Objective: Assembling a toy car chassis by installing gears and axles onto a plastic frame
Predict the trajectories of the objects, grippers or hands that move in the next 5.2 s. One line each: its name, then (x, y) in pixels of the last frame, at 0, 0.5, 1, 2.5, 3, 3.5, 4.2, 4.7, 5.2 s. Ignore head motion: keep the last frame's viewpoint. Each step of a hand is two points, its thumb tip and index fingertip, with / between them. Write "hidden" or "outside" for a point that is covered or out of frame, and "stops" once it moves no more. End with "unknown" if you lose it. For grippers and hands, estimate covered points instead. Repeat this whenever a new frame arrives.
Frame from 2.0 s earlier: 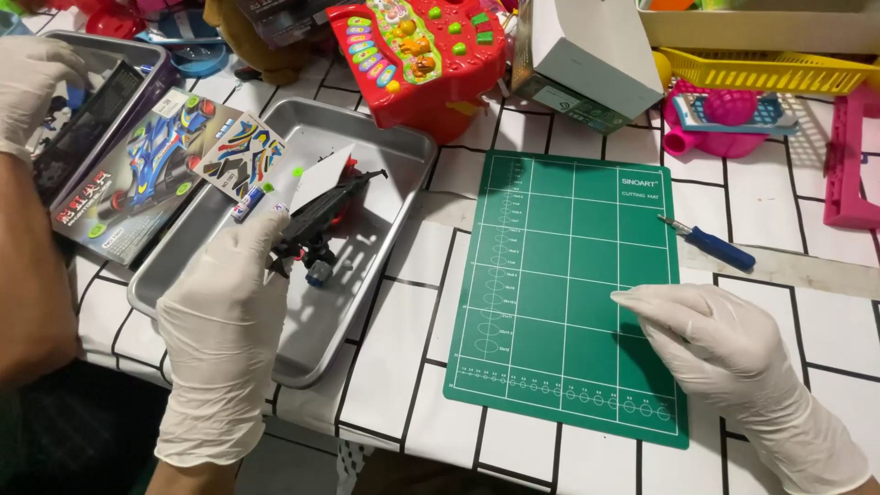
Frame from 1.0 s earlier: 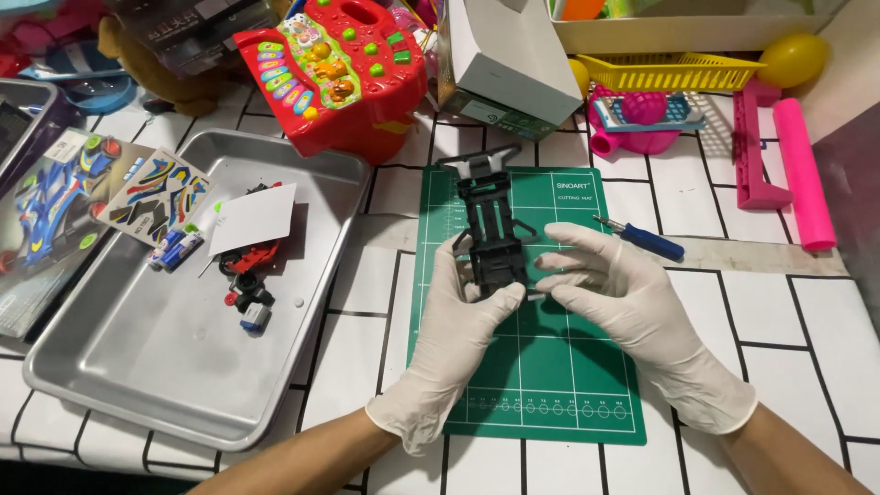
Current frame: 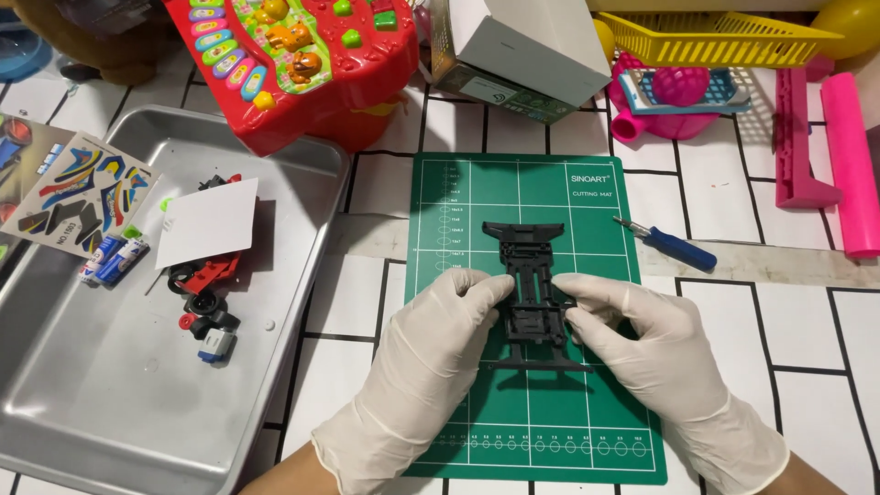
left hand: (485, 307)/(508, 281) (489, 310)/(504, 291) (487, 316)/(505, 286) (475, 318)/(501, 275) (261, 288)/(268, 258) (211, 317)/(235, 282) (213, 315)/(200, 303) (414, 357)/(414, 333) (559, 334)/(570, 328)
right hand: (570, 315)/(564, 279) (570, 324)/(560, 290) (568, 319)/(559, 297) (567, 320)/(560, 288) (577, 318)/(569, 288) (581, 319)/(570, 293) (580, 323)/(570, 299) (585, 324)/(576, 302) (578, 359)/(588, 328)

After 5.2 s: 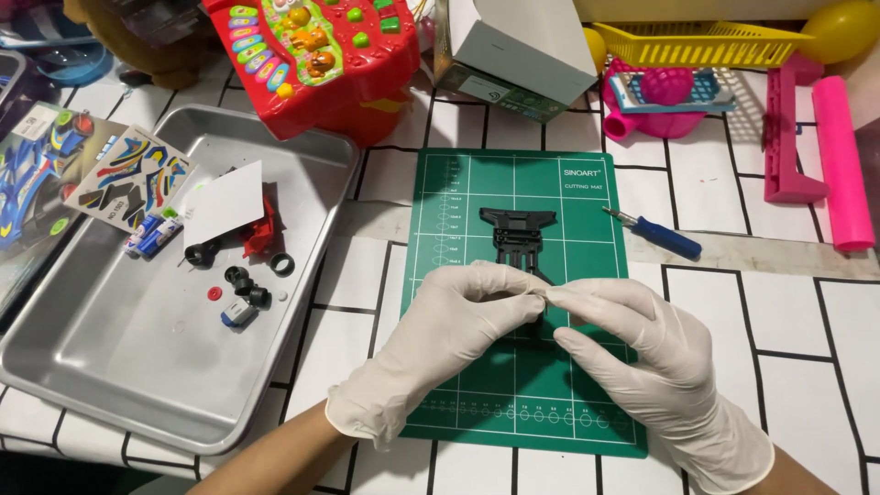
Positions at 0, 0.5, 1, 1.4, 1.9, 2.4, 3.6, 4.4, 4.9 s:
black toy car chassis: (518, 254) (518, 254) (518, 254) (518, 254) (518, 254) (510, 277) (516, 272) stops
small metal contact plate: (542, 293) (559, 307) (559, 319) (550, 314) (539, 307) (519, 286) hidden hidden hidden
left hand: (541, 304)/(552, 300) (546, 324)/(556, 294) (527, 316)/(548, 313) (520, 300)/(526, 293) (526, 306)/(529, 301) (519, 371)/(501, 258) (509, 358)/(498, 280) stops
right hand: (558, 327)/(564, 294) (558, 309)/(572, 295) (565, 307)/(566, 268) (559, 312)/(566, 274) (543, 306)/(552, 273) (530, 285)/(517, 247) (534, 290)/(516, 260) (524, 282)/(507, 261) (526, 287)/(506, 262)

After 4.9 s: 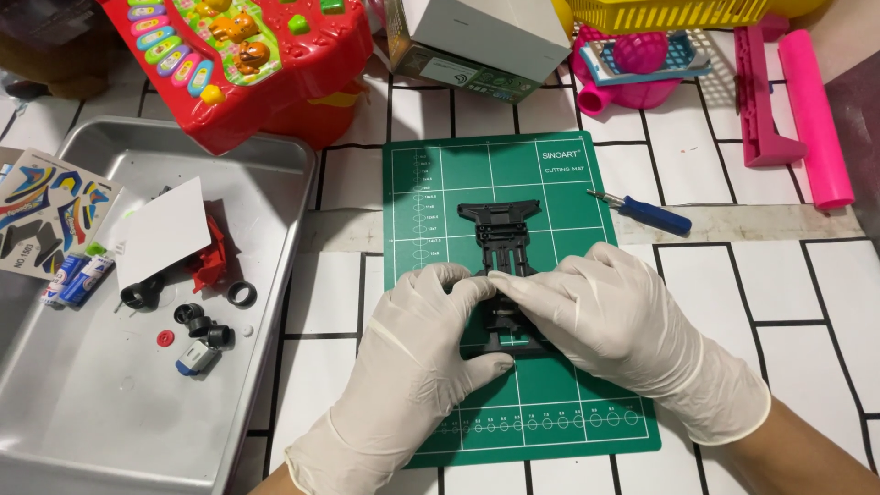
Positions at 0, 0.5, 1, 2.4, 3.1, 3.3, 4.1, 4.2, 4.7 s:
left hand: (505, 365)/(486, 284) (503, 365)/(481, 290) (504, 365)/(481, 288) (503, 362)/(477, 292) (504, 362)/(485, 284) (505, 361)/(485, 286) (513, 378)/(484, 281) (491, 387)/(467, 287) (51, 306)/(103, 291)
right hand: (521, 291)/(498, 269) (532, 303)/(483, 276) (537, 313)/(483, 287) (545, 317)/(479, 280) (538, 304)/(498, 256) (538, 303)/(496, 261) (528, 308)/(488, 277) (543, 299)/(510, 272) (561, 290)/(518, 270)

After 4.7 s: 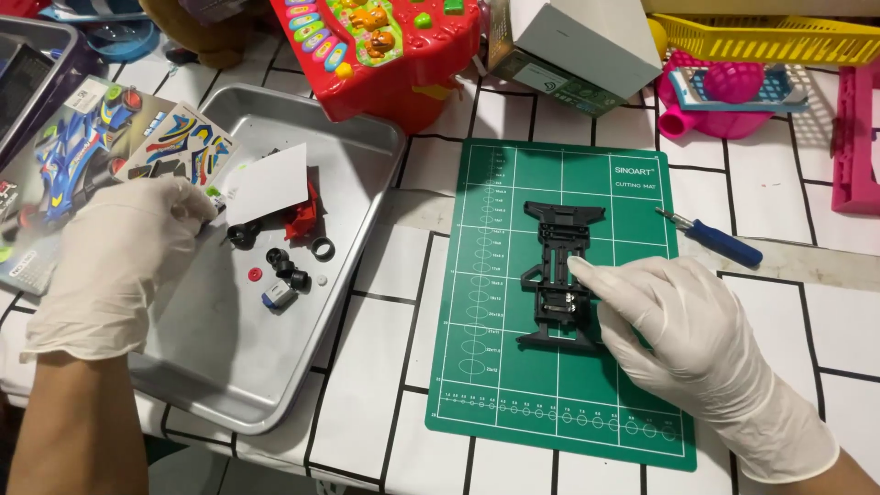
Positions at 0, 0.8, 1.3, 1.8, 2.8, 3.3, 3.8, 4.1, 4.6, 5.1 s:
white paper card: (267, 184) (290, 158) (274, 165) stops
red plastic car part: (303, 216) (325, 194) (321, 191) (321, 191) (328, 185) stops
small bent metal clip: hidden hidden hidden hidden (397, 259) (607, 287) (615, 292) (620, 295) (592, 307) (585, 299)
left hand: (178, 228)/(215, 225) (263, 230)/(285, 218) (271, 238)/(269, 229) (273, 242)/(276, 233) (378, 252)/(387, 231) (583, 281)/(596, 257) (599, 289)/(635, 264) (588, 298)/(620, 268) (589, 308)/(602, 290) (582, 303)/(586, 283)
right hand: (619, 289)/(584, 259) (614, 288)/(584, 260) (615, 286)/(585, 260) (616, 286)/(585, 259) (599, 292)/(589, 266) (602, 327)/(608, 288) (610, 311)/(615, 299) (605, 308)/(611, 294) (590, 315)/(591, 300) (583, 308)/(589, 289)

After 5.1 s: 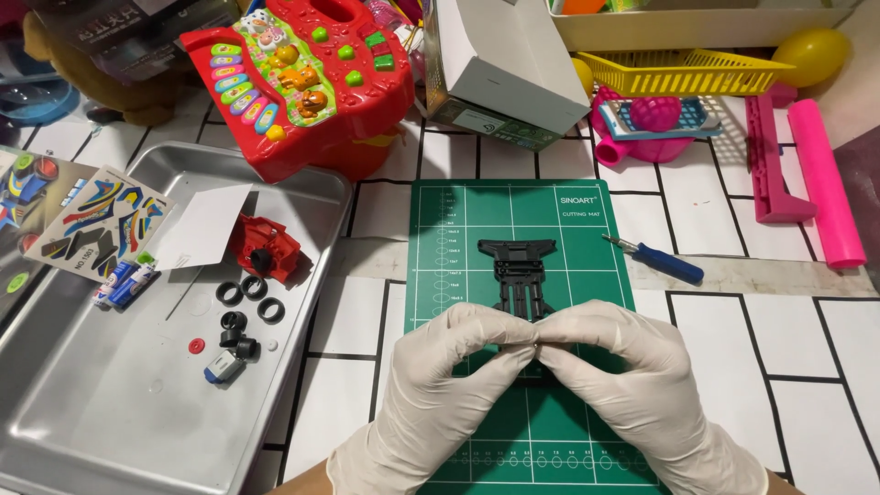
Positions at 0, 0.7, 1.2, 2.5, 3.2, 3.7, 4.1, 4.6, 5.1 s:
left hand: (534, 350)/(535, 330) (529, 350)/(528, 330) (547, 392)/(546, 322) (535, 393)/(541, 322) stops
right hand: (537, 351)/(540, 332) (559, 294)/(553, 291) (526, 265)/(511, 261) (529, 271)/(511, 270) (533, 278)/(506, 268) (536, 277)/(506, 267) (540, 274)/(510, 262) (529, 268)/(513, 260) (535, 276)/(502, 264)

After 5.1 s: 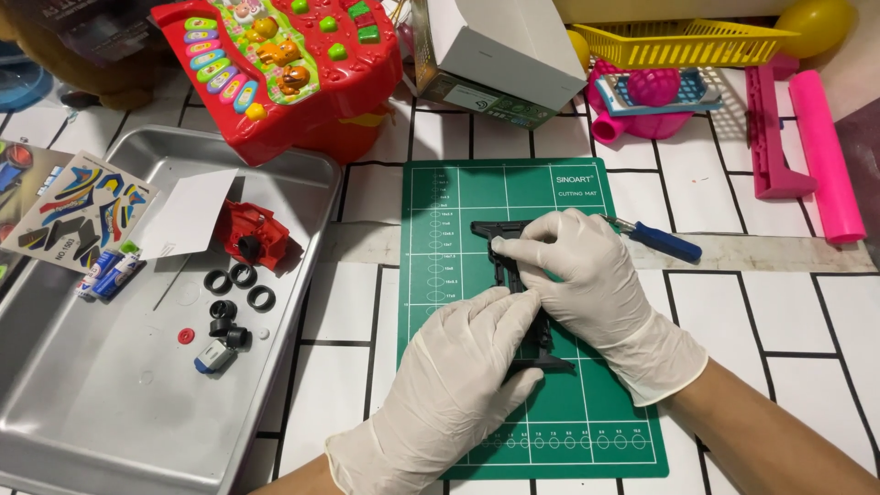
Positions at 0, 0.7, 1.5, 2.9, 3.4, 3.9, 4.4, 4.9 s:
black toy wheel: (221, 309) (221, 309) (221, 309) (194, 291) (180, 293) (179, 293) (178, 289) (167, 289)
left hand: (530, 376)/(536, 295) (529, 374)/(537, 295) (545, 380)/(539, 293) (227, 304)/(213, 266) (170, 307)/(188, 280) (176, 304)/(184, 285) (175, 309)/(174, 292) (171, 306)/(175, 268)
right hand: (530, 257)/(496, 245) (532, 255)/(496, 244) (567, 219)/(541, 199) (561, 230)/(537, 203) (560, 231)/(534, 206) (556, 232)/(531, 211) stops

